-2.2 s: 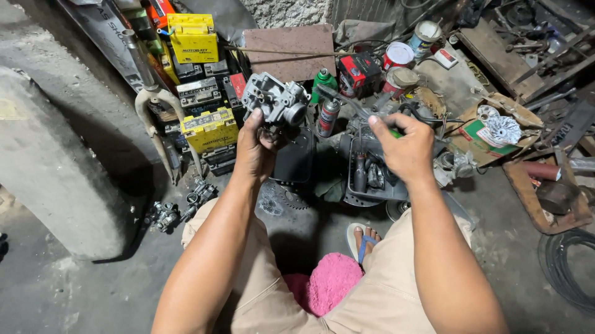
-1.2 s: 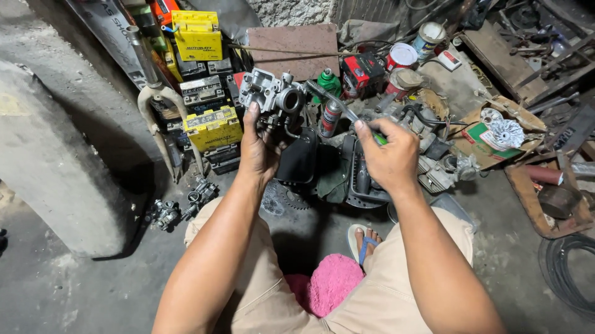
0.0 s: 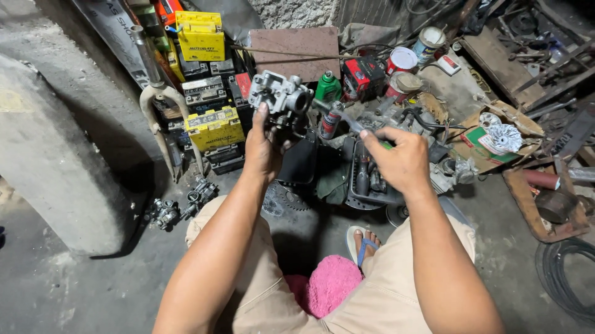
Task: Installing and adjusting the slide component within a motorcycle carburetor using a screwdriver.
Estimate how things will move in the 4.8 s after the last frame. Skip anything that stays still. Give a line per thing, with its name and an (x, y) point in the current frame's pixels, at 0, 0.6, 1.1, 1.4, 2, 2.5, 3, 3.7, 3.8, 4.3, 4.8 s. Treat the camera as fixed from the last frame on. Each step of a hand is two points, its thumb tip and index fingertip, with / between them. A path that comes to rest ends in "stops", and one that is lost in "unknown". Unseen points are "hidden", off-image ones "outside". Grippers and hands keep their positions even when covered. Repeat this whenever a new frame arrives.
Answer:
silver motorcycle carburetor: (280, 99) (287, 101) (280, 98) (287, 102) (277, 94) (278, 96) (272, 96) (266, 99) (267, 100) (276, 100) (261, 93)
green-handled cleaning brush: (351, 122) (350, 118) (361, 116) (349, 117) (353, 122) (348, 139) (340, 138) (346, 117) (345, 120) (335, 115) (317, 107)
left hand: (268, 101)/(281, 106) (273, 103)/(289, 102) (267, 102)/(283, 102) (276, 104)/(289, 105) (257, 96)/(283, 97) (257, 96)/(285, 99) (252, 95)/(286, 101) (242, 100)/(277, 110) (243, 100)/(278, 111) (250, 95)/(283, 112) (237, 91)/(273, 102)
right hand: (368, 136)/(370, 141) (362, 132)/(361, 136) (373, 132)/(371, 136) (360, 131)/(361, 134) (366, 135)/(371, 136) (362, 152)/(365, 150) (355, 147)/(360, 143) (358, 130)/(358, 125) (357, 129)/(354, 125) (345, 121)/(343, 119) (328, 115)/(326, 113)

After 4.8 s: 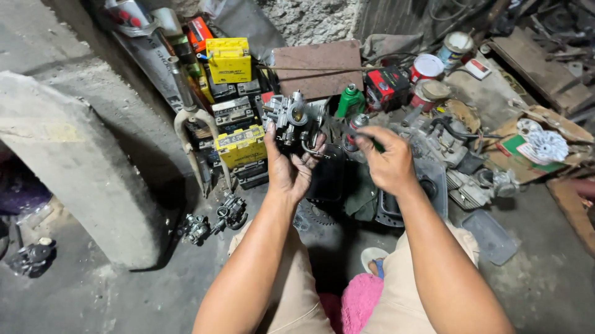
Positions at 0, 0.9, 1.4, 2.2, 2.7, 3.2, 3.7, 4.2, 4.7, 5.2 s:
silver motorcycle carburetor: (291, 118) (292, 124) (293, 123) (296, 121) (296, 121) (301, 121) (303, 121) (306, 123) (315, 126) (311, 125)
green-handled cleaning brush: (347, 129) (342, 176) (373, 131) (366, 138) (363, 145) (365, 141) (366, 141) (370, 136) (377, 137) (377, 139)
left hand: (269, 118)/(302, 125) (284, 117)/(300, 132) (294, 126)/(295, 146) (295, 129)/(293, 146) (295, 129)/(294, 147) (299, 129)/(295, 146) (302, 130)/(298, 145) (304, 130)/(298, 145) (314, 136)/(296, 140) (316, 138)/(288, 140)
right hand: (359, 136)/(356, 134) (344, 177)/(350, 177) (394, 144)/(393, 137) (386, 149)/(386, 144) (380, 150)/(383, 145) (383, 148)/(386, 142) (382, 147)/(383, 142) (390, 145)/(390, 140) (393, 143)/(394, 138) (397, 147)/(399, 145)

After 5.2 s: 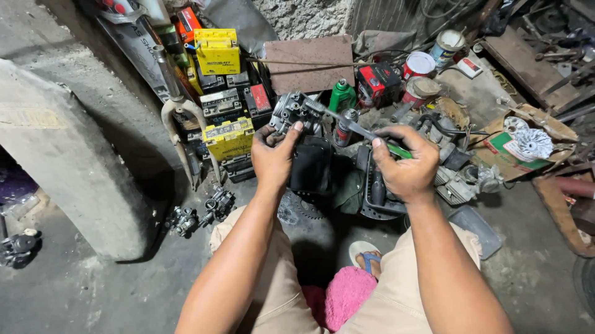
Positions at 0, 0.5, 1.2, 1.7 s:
silver motorcycle carburetor: (295, 114) (294, 115) (295, 117) (305, 120)
left hand: (298, 127)/(273, 130) (305, 126)/(272, 128) (299, 129)/(274, 131) (303, 129)/(293, 135)
right hand: (376, 136)/(378, 134) (368, 144)/(369, 144) (376, 146)/(376, 140) (368, 144)/(369, 136)

